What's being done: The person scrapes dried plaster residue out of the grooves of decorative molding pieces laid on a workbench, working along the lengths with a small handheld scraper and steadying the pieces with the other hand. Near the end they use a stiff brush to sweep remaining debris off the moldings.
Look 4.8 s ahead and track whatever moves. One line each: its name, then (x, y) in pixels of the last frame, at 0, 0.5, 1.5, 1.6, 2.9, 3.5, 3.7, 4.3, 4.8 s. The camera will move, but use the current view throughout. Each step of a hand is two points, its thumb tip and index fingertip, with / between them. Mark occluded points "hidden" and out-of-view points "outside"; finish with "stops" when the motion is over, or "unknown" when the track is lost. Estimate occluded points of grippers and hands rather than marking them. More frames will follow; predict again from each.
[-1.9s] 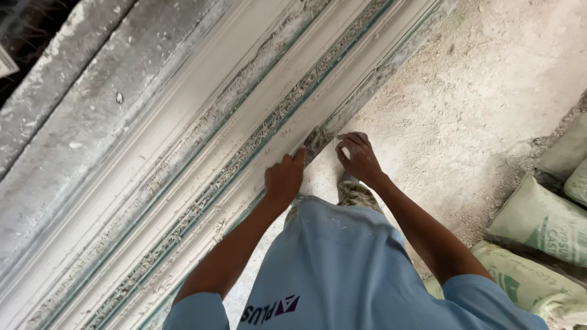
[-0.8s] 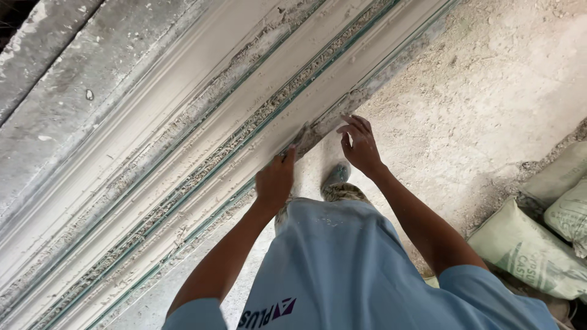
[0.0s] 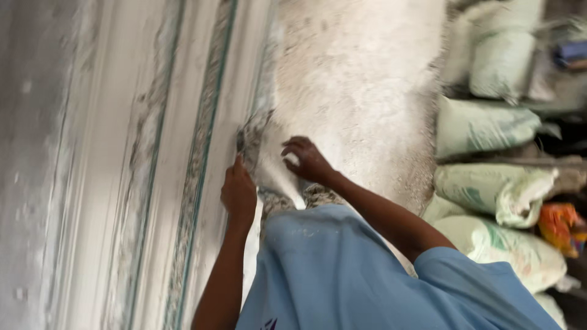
small metal scraper with purple handle: (241, 149) (248, 140) (241, 124) (236, 136) (239, 129) (239, 133) (242, 132) (246, 116) (243, 118)
left hand: (245, 173)/(239, 158) (253, 162)/(242, 144) (249, 155)/(247, 146) (246, 159)/(244, 150) (239, 153)/(234, 140) (241, 154)/(236, 141) (245, 153)/(238, 141) (249, 142)/(243, 130) (244, 129)/(240, 119)
right hand: (287, 162)/(287, 156) (289, 167)/(287, 162) (279, 104)/(271, 95) (278, 101)/(270, 91) (273, 67)/(274, 37) (262, 62)/(269, 22) (263, 63)/(271, 24) (259, 59)/(265, 22) (259, 65)/(267, 26)

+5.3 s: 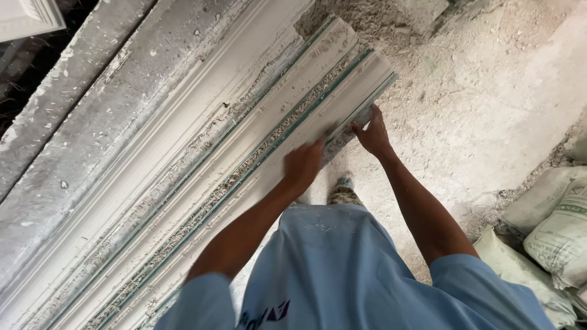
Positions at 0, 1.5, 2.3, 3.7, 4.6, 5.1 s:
small metal scraper with purple handle: (327, 137) (375, 104) (324, 175) (253, 238) (261, 217) (275, 199)
left hand: (317, 152)/(319, 144) (368, 116)/(370, 103) (316, 189)/(316, 189) (255, 253)/(253, 242) (260, 234)/(259, 223) (274, 213)/(274, 202)
right hand: (347, 122)/(373, 96) (344, 124)/(359, 103) (390, 152)/(394, 158) (356, 129)/(357, 132) (326, 162)/(322, 138) (326, 161)/(322, 139)

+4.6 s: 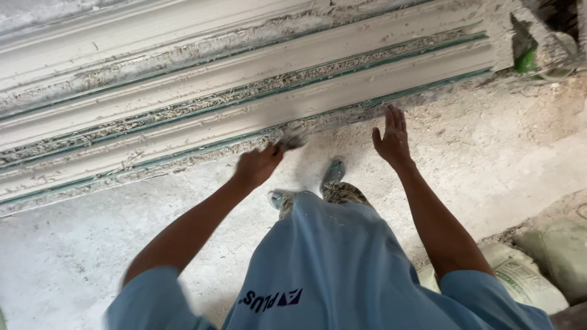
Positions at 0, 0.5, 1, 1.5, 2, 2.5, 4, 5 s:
small metal scraper with purple handle: (288, 143) (312, 134) (353, 124) (289, 165) (239, 175) (127, 249) outside outside
left hand: (277, 158)/(282, 148) (301, 146)/(307, 136) (325, 144)/(333, 133) (294, 176)/(286, 171) (256, 182)/(255, 183) (166, 242)/(159, 241) outside outside
right hand: (373, 128)/(385, 104) (375, 127)/(386, 103) (380, 126)/(386, 106) (366, 129)/(369, 129) (281, 166)/(281, 165) (187, 209)/(188, 208) outside outside

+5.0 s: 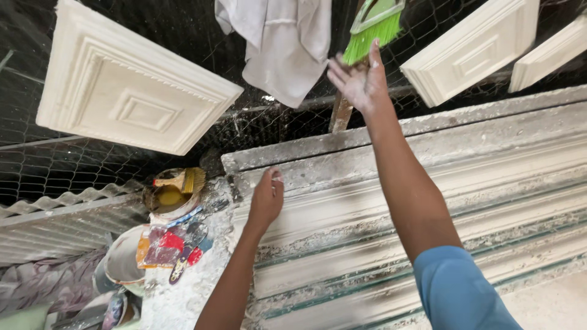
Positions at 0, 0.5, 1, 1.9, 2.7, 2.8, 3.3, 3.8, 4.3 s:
green bristle hand brush: (376, 25) (397, 36) (300, 270) (328, 243) (208, 313) (241, 302) (308, 292) (259, 263) (241, 277)
left hand: (280, 180)/(277, 169) (324, 143)/(313, 123) (292, 272)/(287, 287) (326, 252)/(325, 262) (219, 298)/(210, 296) (249, 305)/(242, 302) (301, 289)/(275, 276) (253, 263)/(250, 257) (233, 298)/(233, 283)
right hand: (376, 37)/(351, 46) (387, 49)/(375, 37) (339, 281)/(330, 271) (339, 247)/(338, 240) (346, 264)/(340, 251) (344, 267)/(337, 254) (343, 266)/(336, 254) (339, 274)/(336, 257) (334, 288)/(331, 272)

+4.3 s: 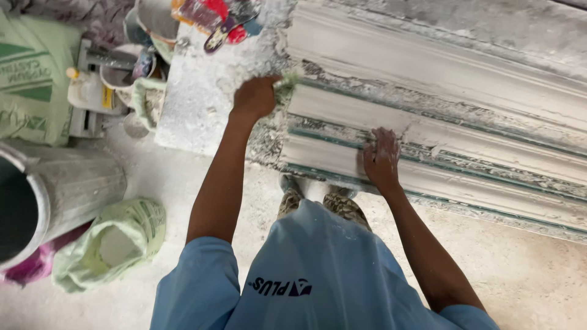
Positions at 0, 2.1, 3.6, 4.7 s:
green bristle hand brush: (283, 87) (446, 125) (322, 116) (352, 163)
left hand: (269, 103)/(272, 89) (449, 109)/(430, 91) (332, 114)/(311, 89) (343, 174)/(328, 153)
right hand: (368, 147)/(375, 132) (478, 152)/(479, 144) (472, 169)/(474, 153) (454, 198)/(453, 193)

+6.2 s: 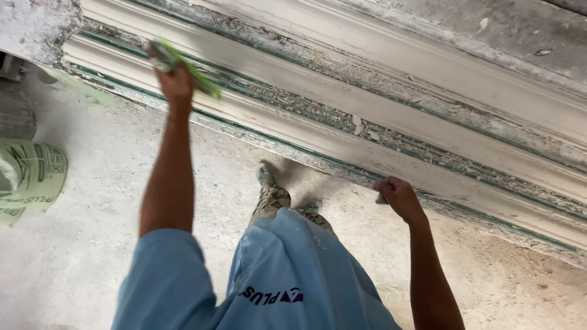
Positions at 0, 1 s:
green bristle hand brush: (179, 67) (233, 68)
left hand: (207, 60)/(197, 40) (225, 80)/(213, 61)
right hand: (377, 182)/(377, 186) (403, 138)/(408, 128)

